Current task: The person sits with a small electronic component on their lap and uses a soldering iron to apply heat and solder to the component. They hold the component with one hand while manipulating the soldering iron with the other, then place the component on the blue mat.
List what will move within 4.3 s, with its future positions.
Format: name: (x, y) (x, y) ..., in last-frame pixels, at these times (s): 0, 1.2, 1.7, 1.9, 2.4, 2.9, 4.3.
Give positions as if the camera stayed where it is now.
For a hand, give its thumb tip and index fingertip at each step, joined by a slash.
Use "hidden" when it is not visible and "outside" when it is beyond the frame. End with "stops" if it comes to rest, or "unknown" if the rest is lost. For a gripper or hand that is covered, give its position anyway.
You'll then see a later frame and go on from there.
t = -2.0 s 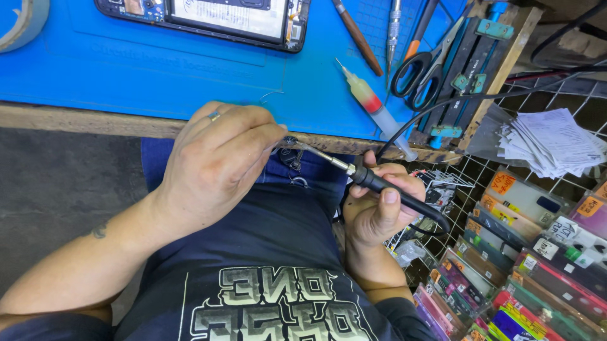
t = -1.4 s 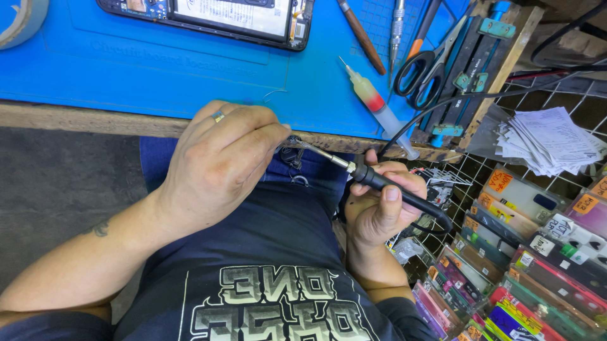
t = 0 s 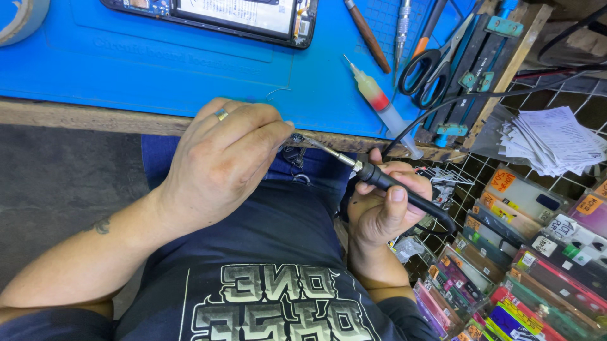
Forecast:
black soldering iron: (377, 177) (364, 192) (364, 191) (366, 195) (361, 200) (357, 209) (390, 195)
small dark circuit board: (294, 138) (287, 156) (287, 159) (287, 160) (285, 170) (283, 176) (305, 171)
left hand: (281, 142)/(288, 126) (275, 159)/(279, 147) unknown
right hand: (396, 190)/(400, 177) (384, 205)/(390, 191) (383, 206)/(389, 191) (385, 207)/(392, 195) (380, 214)/(386, 200) (373, 223)/(384, 209) (418, 203)/(409, 195)

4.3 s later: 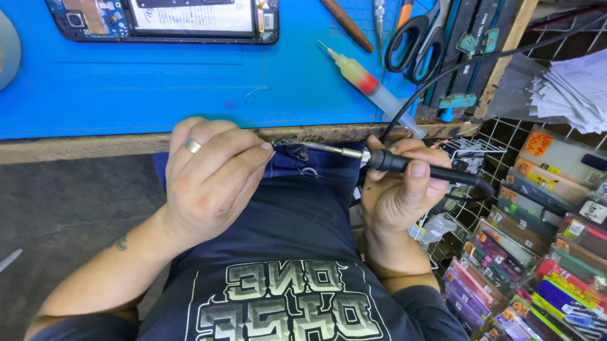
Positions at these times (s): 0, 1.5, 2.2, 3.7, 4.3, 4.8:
black soldering iron: (389, 161) (405, 161) (420, 167) (435, 166) (444, 167) (443, 167)
small dark circuit board: (280, 143) (323, 155) (340, 165) (362, 163) (369, 161) (371, 160)
left hand: (271, 153)/(268, 148) (307, 169)/(315, 157) (323, 176)/(334, 165) (345, 175)/(357, 162) (350, 175)/(365, 161) (351, 174)/(366, 161)
right hand: (420, 165)/(411, 158) (435, 162)/(428, 159) (444, 168)/(444, 163) (458, 168)/(459, 162) (469, 169)/(467, 163) (467, 169)/(467, 163)

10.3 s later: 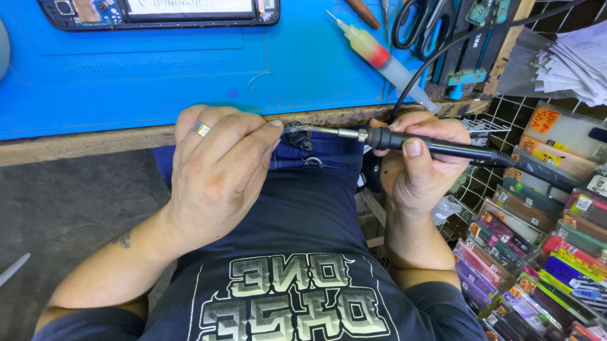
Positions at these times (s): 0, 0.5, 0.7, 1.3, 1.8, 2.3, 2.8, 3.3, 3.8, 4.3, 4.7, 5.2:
black soldering iron: (390, 139) (384, 143) (382, 144) (379, 147) (381, 144) (385, 141) (388, 137) (393, 141) (399, 143) stops
small dark circuit board: (290, 128) (284, 132) (281, 134) (277, 136) (278, 135) (283, 132) (285, 133) (293, 135) (300, 134) stops
left hand: (271, 143)/(278, 127) (265, 149)/(271, 134) (261, 151)/(267, 135) (258, 153)/(266, 137) (261, 151)/(267, 136) (265, 149)/(271, 131) (266, 147)/(272, 133) (272, 150)/(280, 136) (279, 147)/(289, 133) stops
right hand: (412, 143)/(417, 131) (404, 147)/(410, 135) (406, 148)/(410, 138) (402, 150)/(406, 140) (405, 147)/(410, 137) (410, 143)/(413, 133) (412, 137)/(418, 128) (417, 141)/(421, 134) (426, 143)/(427, 136) (426, 145)/(427, 137) stops

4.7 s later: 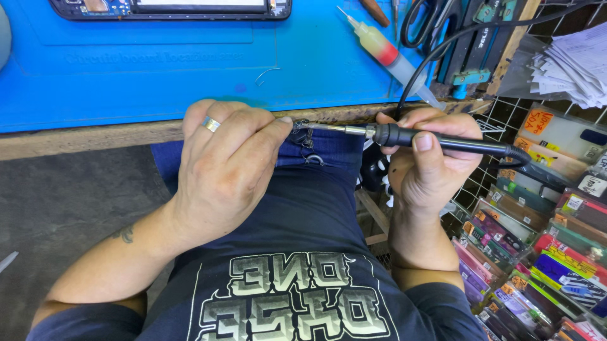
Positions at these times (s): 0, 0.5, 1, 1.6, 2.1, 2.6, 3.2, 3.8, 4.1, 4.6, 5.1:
black soldering iron: (398, 136) (396, 139) (396, 143) (404, 141) (404, 139) (406, 137) (407, 138) (411, 136) stops
small dark circuit board: (299, 125) (298, 125) (298, 126) (305, 123) (307, 122) (310, 120) (310, 116) (312, 116) (312, 115) (310, 117) (306, 118)
left hand: (279, 140)/(287, 124) (276, 142)/(286, 122) (279, 143)/(287, 124) (283, 141)/(293, 120) (285, 140)/(294, 121) (288, 137)/(297, 119) (290, 134)/(299, 114) (291, 134)/(299, 113) (288, 135)/(300, 114) (289, 136)/(298, 116) (285, 136)/(294, 117)
right hand: (423, 139)/(426, 129) (420, 142)/(426, 131) (419, 148)/(429, 136) (431, 144)/(436, 134) (430, 142)/(438, 131) (430, 142)/(441, 130) (432, 144)/(440, 131) (440, 141)/(444, 128) (437, 140)/(443, 129) (432, 139)/(440, 127) (440, 138)/(442, 126)

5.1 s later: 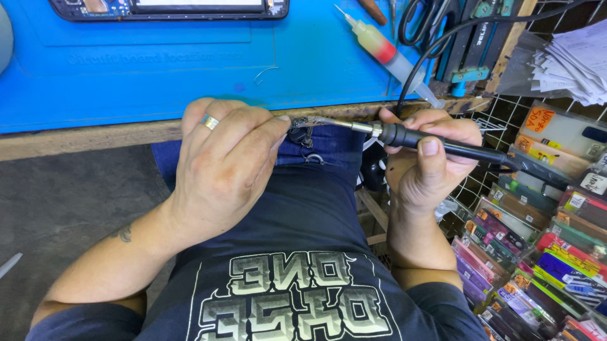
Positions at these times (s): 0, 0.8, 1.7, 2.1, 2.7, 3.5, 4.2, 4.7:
black soldering iron: (403, 136) (375, 123) (365, 126) (363, 125) (405, 122) (380, 133) (385, 127) (391, 120)
small dark circuit board: (297, 123) (303, 155) (315, 164) (313, 163) (287, 128) (281, 118) (279, 116) (279, 111)
left hand: (277, 141)/(284, 123) (287, 164)/(283, 154) (302, 175)/(295, 166) (302, 177)/(293, 165) (269, 140)/(277, 125) (266, 131)/(272, 113) (265, 131)/(270, 112) (263, 124)/(268, 108)
right hand: (430, 142)/(433, 130) (348, 171)/(390, 147) (334, 172)/(376, 148) (335, 171)/(376, 146) (439, 149)/(436, 120) (410, 141)/(411, 122) (418, 130)/(411, 119) (425, 124)/(418, 113)

